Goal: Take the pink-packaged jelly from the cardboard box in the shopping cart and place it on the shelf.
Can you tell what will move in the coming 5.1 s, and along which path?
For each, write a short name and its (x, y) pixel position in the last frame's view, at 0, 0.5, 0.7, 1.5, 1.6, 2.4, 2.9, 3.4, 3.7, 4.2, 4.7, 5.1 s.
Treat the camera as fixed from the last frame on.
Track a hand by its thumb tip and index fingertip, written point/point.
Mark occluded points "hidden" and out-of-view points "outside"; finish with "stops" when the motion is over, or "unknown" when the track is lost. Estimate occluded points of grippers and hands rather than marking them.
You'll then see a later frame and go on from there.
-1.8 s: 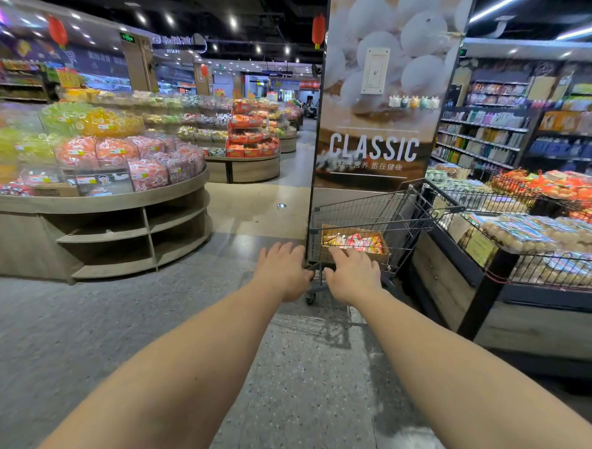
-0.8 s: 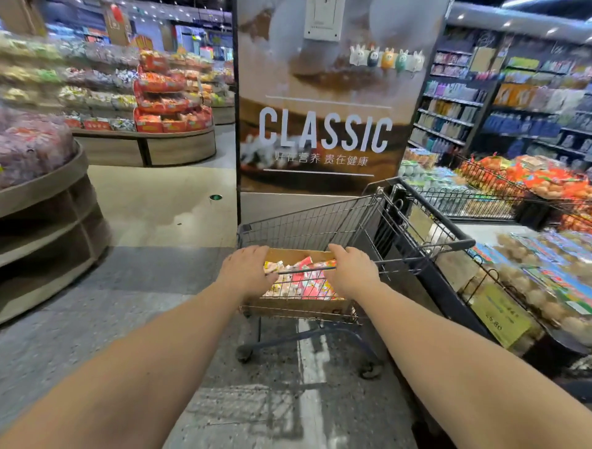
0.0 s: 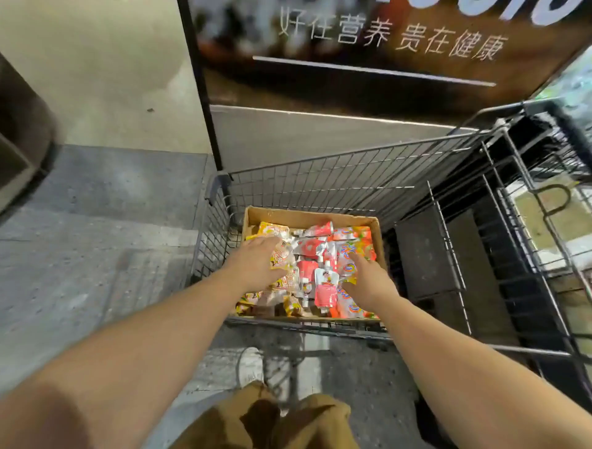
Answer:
pink jelly pouch with cartoon figure: (326, 288) (326, 288) (326, 288) (283, 290) (281, 292) (227, 234) outside hidden hidden hidden hidden hidden
pink lychee jelly pouch: hidden hidden hidden (327, 278) (325, 279) (257, 207) outside hidden hidden hidden hidden hidden
left hand: (287, 269)/(277, 236) (305, 275)/(293, 252) (309, 283)/(297, 264) (296, 285)/(289, 280) (292, 289)/(287, 282) (252, 226)/(246, 226) outside unknown
right hand: (344, 282)/(351, 252) (331, 278)/(337, 258) (326, 286)/(333, 269) (327, 272)/(333, 270) (325, 274)/(331, 272) (255, 223)/(249, 213) outside outside unknown

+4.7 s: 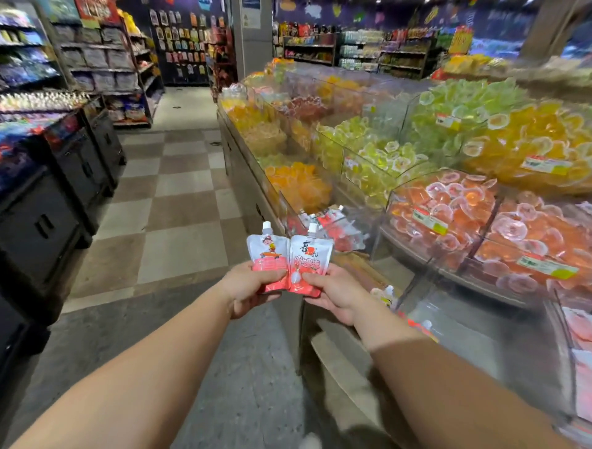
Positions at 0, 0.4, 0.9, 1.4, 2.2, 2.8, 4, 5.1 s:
pink jelly pouch with cartoon figure: (268, 261) (292, 190) (308, 171) (307, 156) (304, 162) (304, 159) (330, 202) (330, 208)
pink lychee jelly pouch: (308, 264) (319, 199) (337, 192) (324, 208) (326, 205) (328, 211) (326, 206) (321, 204)
left hand: (285, 273)/(285, 266) (301, 200)/(305, 196) (313, 182)/(316, 179) (310, 169)/(317, 171) (305, 174)/(312, 175) (305, 170)/(310, 172) (321, 216)/(325, 216) (308, 222)/(328, 214)
right hand: (301, 276)/(300, 266) (310, 200)/(310, 199) (329, 196)/(330, 191) (320, 210)/(318, 209) (326, 209)/(323, 206) (326, 214)/(325, 211) (339, 217)/(336, 214) (338, 223)/(348, 229)

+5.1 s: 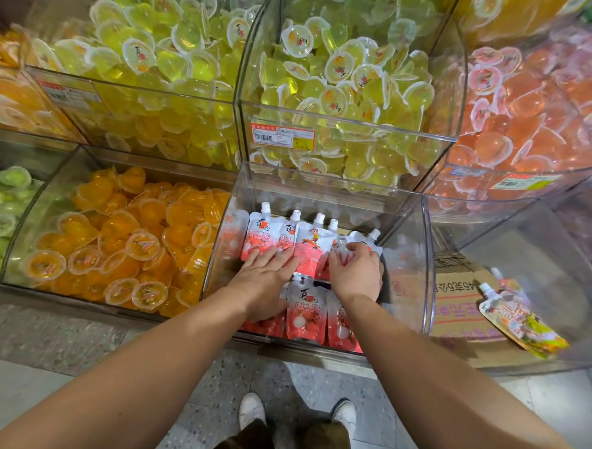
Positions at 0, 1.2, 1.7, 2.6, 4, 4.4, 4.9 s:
pink jelly pouch with cartoon figure: (313, 248) (295, 247) stops
left hand: (290, 297)/(298, 250) outside/(565, 275) outside outside outside outside outside
right hand: (334, 254)/(346, 246) outside outside outside outside outside outside

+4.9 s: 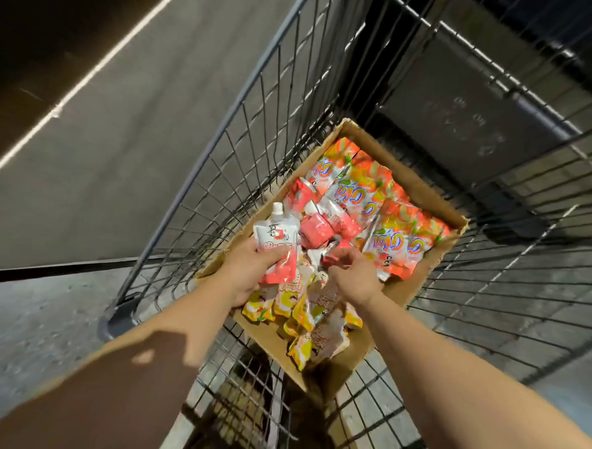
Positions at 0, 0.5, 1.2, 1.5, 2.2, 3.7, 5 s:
pink lychee jelly pouch: (277, 246) (268, 266) (272, 270) (186, 343) hidden hidden hidden
pink jelly pouch with cartoon figure: (339, 255) (331, 257) (330, 283) (292, 344) hidden hidden hidden
left hand: (288, 249)/(287, 245) (277, 268)/(276, 264) (282, 271)/(285, 262) (198, 347)/(208, 329) unknown
right hand: (328, 268)/(330, 258) (322, 267)/(345, 254) (323, 261)/(323, 251) (293, 337)/(308, 325) unknown

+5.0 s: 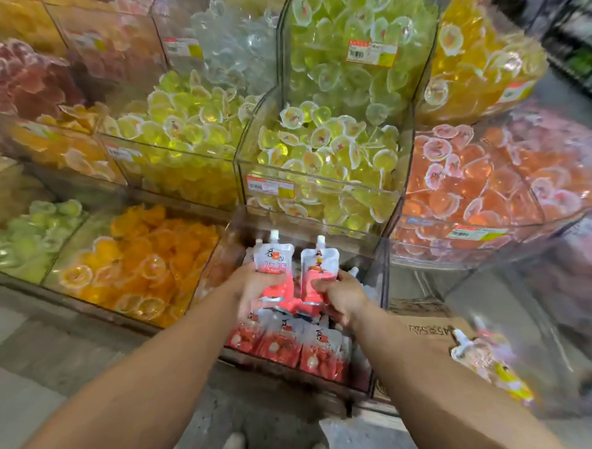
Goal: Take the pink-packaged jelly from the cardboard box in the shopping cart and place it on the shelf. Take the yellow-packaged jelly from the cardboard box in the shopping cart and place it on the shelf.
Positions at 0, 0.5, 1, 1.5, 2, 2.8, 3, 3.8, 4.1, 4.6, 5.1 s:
pink lychee jelly pouch: (274, 271) (255, 272) (259, 272) (261, 272) (251, 274) (265, 274) (267, 271) (271, 274) (268, 276) (268, 305) hidden
pink jelly pouch with cartoon figure: (319, 273) (319, 288) (313, 291) (328, 294) (327, 294) (323, 290) (323, 290) (323, 287) (316, 290) (324, 315) hidden
left hand: (288, 281)/(287, 271) (277, 287)/(266, 278) (278, 287)/(270, 278) (278, 290)/(273, 280) (270, 289)/(266, 279) (272, 295)/(269, 278) (277, 282)/(264, 267) (280, 299)/(270, 264) (281, 298)/(267, 262) (462, 336)/(447, 278) outside
right hand: (309, 287)/(311, 281) (315, 285)/(320, 285) (305, 300)/(320, 300) (325, 302)/(350, 290) (283, 305)/(296, 283) (320, 303)/(337, 289) (318, 304)/(329, 292) (299, 309)/(302, 284) (302, 307)/(306, 291) (490, 378)/(525, 340) outside

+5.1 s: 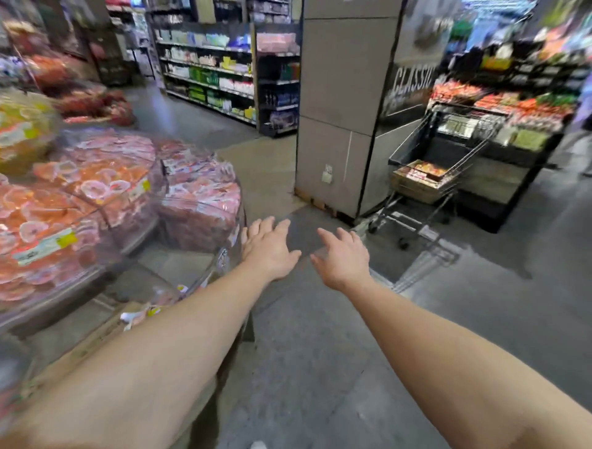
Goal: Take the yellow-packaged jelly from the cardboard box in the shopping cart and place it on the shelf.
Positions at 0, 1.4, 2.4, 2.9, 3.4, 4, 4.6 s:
pink lychee jelly pouch: hidden hidden (418, 156) (411, 170) (417, 163) (412, 170) (416, 162)
pink lychee jelly pouch: hidden hidden (418, 176) (418, 176) (418, 176) (416, 176) (421, 159)
left hand: (301, 249)/(285, 217) (427, 140)/(420, 133) (418, 160)/(411, 159) (412, 172)/(404, 173) (417, 165)/(410, 169) (411, 172)/(410, 173) (417, 164)/(416, 162)
right hand: (311, 252)/(320, 226) (440, 145)/(443, 142) (426, 159)/(425, 161) (411, 168)/(412, 170) (422, 167)/(420, 167) (418, 177)/(419, 177) (422, 163)/(425, 160)

